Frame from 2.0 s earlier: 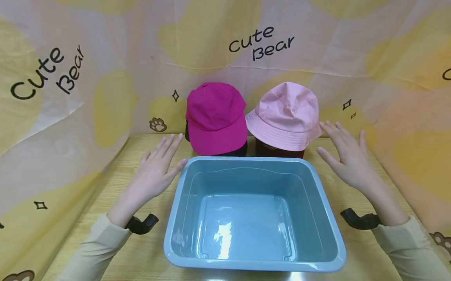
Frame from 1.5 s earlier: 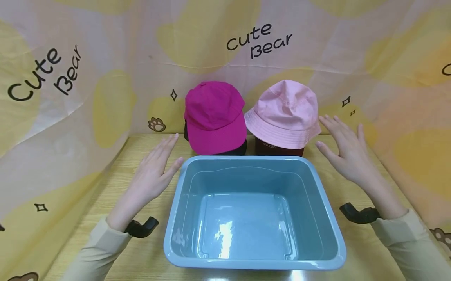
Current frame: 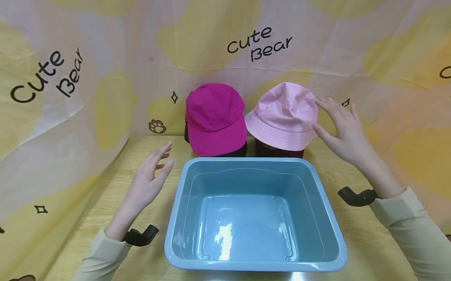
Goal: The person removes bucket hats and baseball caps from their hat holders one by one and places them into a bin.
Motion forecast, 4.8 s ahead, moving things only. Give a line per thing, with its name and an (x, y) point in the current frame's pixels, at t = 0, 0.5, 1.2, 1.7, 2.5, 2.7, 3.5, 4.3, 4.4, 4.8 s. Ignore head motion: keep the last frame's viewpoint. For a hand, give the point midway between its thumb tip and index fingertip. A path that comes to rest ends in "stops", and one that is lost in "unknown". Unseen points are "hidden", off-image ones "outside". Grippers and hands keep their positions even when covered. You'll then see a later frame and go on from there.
left hand: (169, 152) (170, 155) (173, 162) (176, 165) (179, 173) (181, 175) (183, 180) stops
right hand: (312, 113) (310, 106) (307, 101) (306, 95) (305, 88) (305, 87) (304, 84) (301, 79) (299, 79) (293, 82)

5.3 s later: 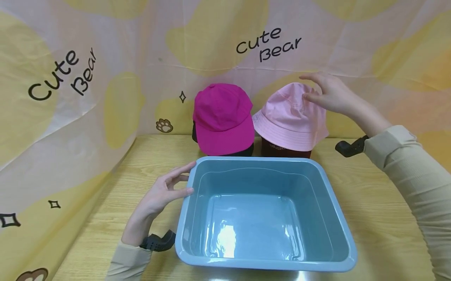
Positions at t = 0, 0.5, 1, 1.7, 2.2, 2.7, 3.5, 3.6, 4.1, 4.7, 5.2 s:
light pink bucket hat: (291, 117) (291, 117) (290, 117) (290, 119) (290, 119) (291, 119) (294, 116) (294, 116) (296, 112) (296, 109) (298, 107)
right hand: (300, 84) (295, 87) (295, 89) (296, 92) (298, 92) (302, 89) (306, 82) (306, 82) (308, 76) (308, 72) (312, 69)

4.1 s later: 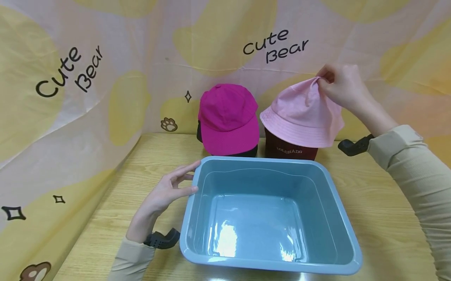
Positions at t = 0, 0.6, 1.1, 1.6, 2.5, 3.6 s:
light pink bucket hat: (303, 114) (303, 111) (307, 110) (308, 114) (321, 121) (307, 159)
right hand: (316, 79) (317, 74) (321, 71) (321, 72) (338, 72) (320, 107)

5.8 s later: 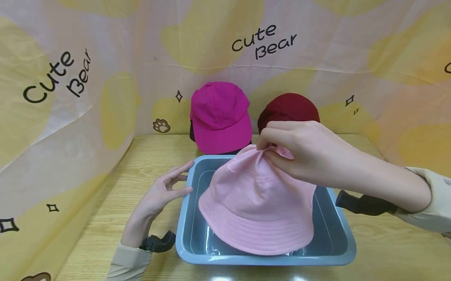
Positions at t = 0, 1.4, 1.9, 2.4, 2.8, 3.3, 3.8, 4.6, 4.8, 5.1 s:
light pink bucket hat: (257, 201) (260, 210) (259, 211) (256, 215) stops
right hand: (263, 156) (260, 176) (262, 182) (259, 189) (258, 194) (258, 199) (260, 197) (266, 187) (268, 184) (270, 179)

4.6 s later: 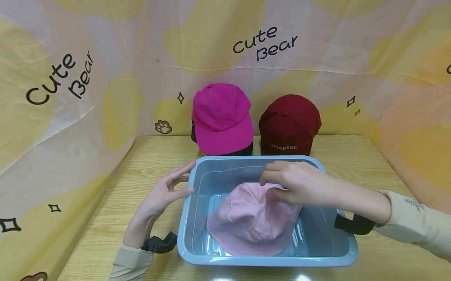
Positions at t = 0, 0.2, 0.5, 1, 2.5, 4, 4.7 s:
right hand: (263, 191) (265, 188) (268, 183) (272, 171) (287, 132) (286, 115) (285, 115)

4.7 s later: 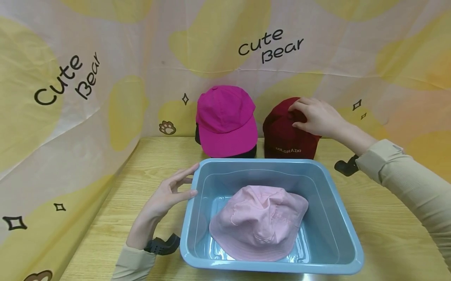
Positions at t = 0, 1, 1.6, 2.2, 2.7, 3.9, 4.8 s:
maroon Colorado baseball cap: (291, 129) (290, 129) (289, 128) (290, 126) (292, 124) (298, 117) (301, 117)
right hand: (290, 118) (290, 119) (293, 118) (301, 107) (303, 97) (311, 82) (317, 80)

